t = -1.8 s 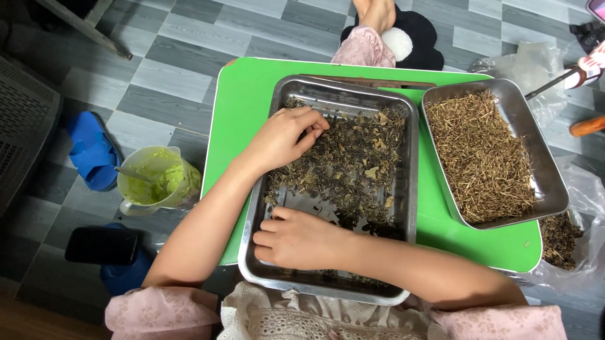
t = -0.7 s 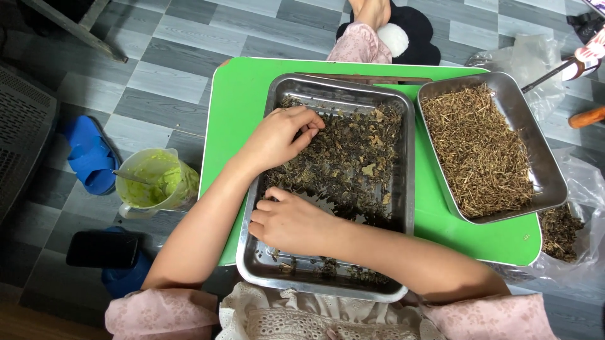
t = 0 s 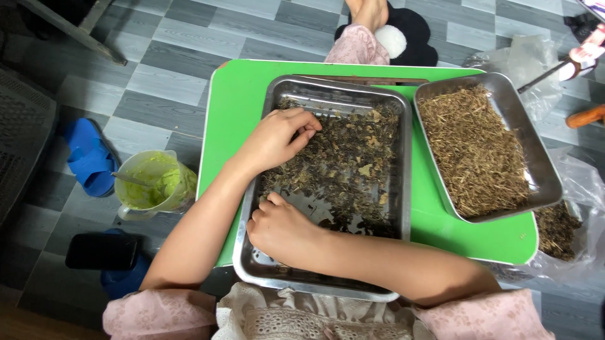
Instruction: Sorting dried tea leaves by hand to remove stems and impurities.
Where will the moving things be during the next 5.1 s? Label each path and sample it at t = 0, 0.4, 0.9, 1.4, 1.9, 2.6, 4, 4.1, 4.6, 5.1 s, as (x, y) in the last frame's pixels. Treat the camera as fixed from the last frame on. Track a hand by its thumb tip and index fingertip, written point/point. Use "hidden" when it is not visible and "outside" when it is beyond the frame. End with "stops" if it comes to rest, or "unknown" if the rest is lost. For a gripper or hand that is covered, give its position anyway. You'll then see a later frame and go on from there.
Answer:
right hand: (262, 233)/(263, 231) (268, 239)/(262, 232) (270, 235)/(266, 235) (264, 234)/(258, 234) (271, 241)/(273, 236) (470, 181)/(471, 179) (365, 233)/(363, 237) stops

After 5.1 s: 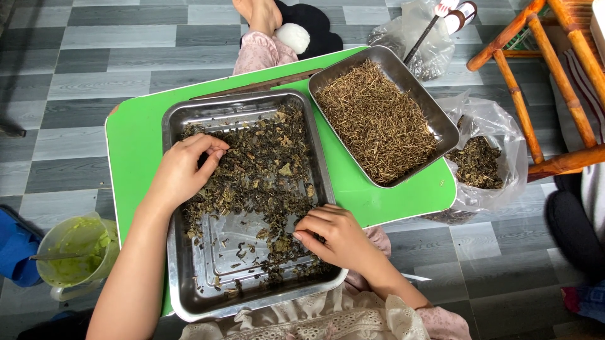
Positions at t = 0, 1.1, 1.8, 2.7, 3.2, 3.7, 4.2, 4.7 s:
left hand: (221, 153)/(227, 151) (219, 152)/(226, 149) (225, 156)/(231, 153) (242, 177)/(246, 175) (239, 173)/(241, 170) (233, 176)/(236, 169) (225, 170)/(225, 168) (212, 162)/(213, 156)
right hand: (296, 231)/(296, 235) (275, 260)/(274, 248) (270, 275)/(258, 266) (258, 193)/(248, 191) (256, 175)/(250, 171) (255, 180)/(251, 178) (254, 170)/(251, 170) (224, 211)/(216, 206)

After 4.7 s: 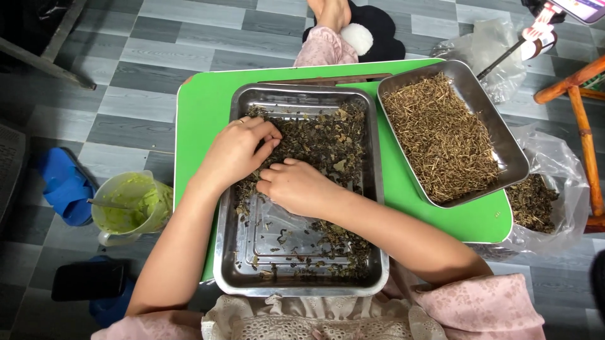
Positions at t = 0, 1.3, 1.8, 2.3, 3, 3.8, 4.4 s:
small dried tea stem: hidden (307, 165) (313, 159) (310, 155) (369, 150) hidden hidden
left hand: (273, 145)/(274, 140) (300, 164)/(299, 166) (302, 161)/(299, 162) (299, 158)/(298, 161) (297, 153)/(296, 155) stops
right hand: (272, 195)/(266, 189) (311, 166)/(311, 165) (314, 161)/(314, 152) (316, 156)/(308, 149) (374, 153)/(372, 142) (462, 146)/(459, 150) (468, 167)/(456, 185)

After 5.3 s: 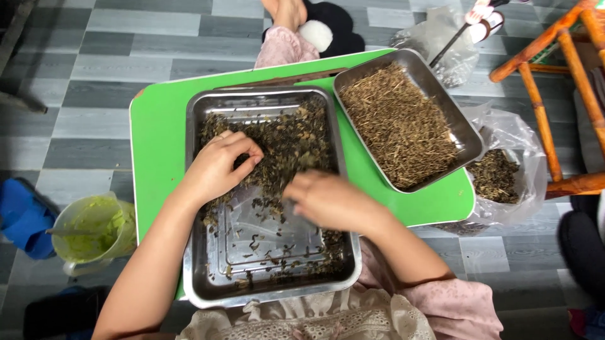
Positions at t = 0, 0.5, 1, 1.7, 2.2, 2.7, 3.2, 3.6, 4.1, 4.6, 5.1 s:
right hand: (296, 211)/(289, 199) (299, 187)/(292, 179) (293, 182)/(294, 177) (267, 169)/(270, 170) (267, 167)/(273, 167) (270, 161)/(273, 163) stops

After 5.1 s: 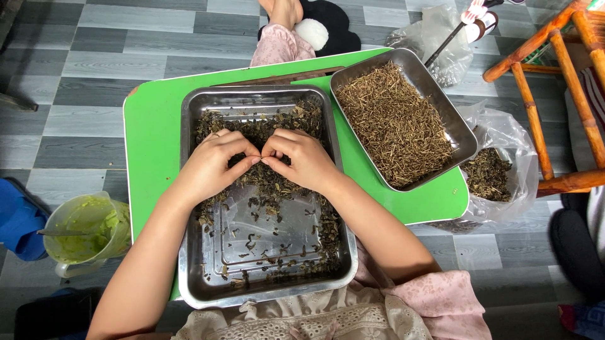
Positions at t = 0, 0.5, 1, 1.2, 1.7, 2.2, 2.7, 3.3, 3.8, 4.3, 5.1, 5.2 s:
left hand: (254, 158)/(254, 159) (254, 159)/(253, 158) (251, 160)/(253, 157) (252, 159)/(254, 157) (253, 158)/(253, 158) (253, 159)/(252, 160) (254, 159)/(252, 160) (255, 154)/(252, 159) (251, 153)/(256, 153) (250, 167)/(252, 157) (247, 156)/(254, 146) (247, 153)/(254, 144)
right hand: (267, 158)/(270, 161) (266, 158)/(269, 160) (265, 159)/(268, 161) (266, 159)/(269, 161) (266, 160)/(269, 162) (265, 161)/(269, 162) (265, 161)/(269, 163) (284, 141)/(282, 143) (375, 122)/(372, 111) (266, 190)/(255, 139) (302, 75)/(309, 60) outside

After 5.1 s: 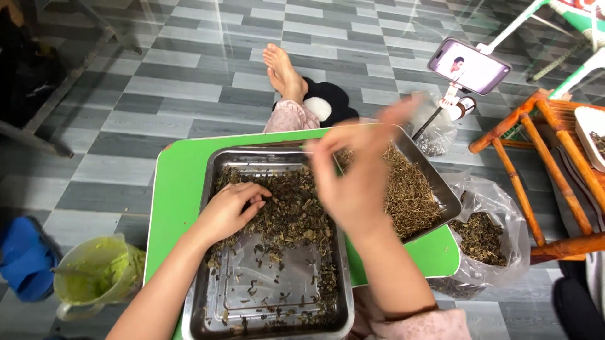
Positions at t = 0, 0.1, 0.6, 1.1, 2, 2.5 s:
left hand: (262, 204)/(268, 196) (262, 201)/(269, 193) (254, 203)/(260, 199) (259, 198)/(267, 192) (258, 189)/(262, 186) (252, 193)/(247, 192)
right hand: (314, 142)/(320, 133) (338, 80)/(491, 40) (210, 217)/(298, 165) (254, 86)/(262, 99) (301, 66)/(249, 49) (343, 65)/(249, 65)

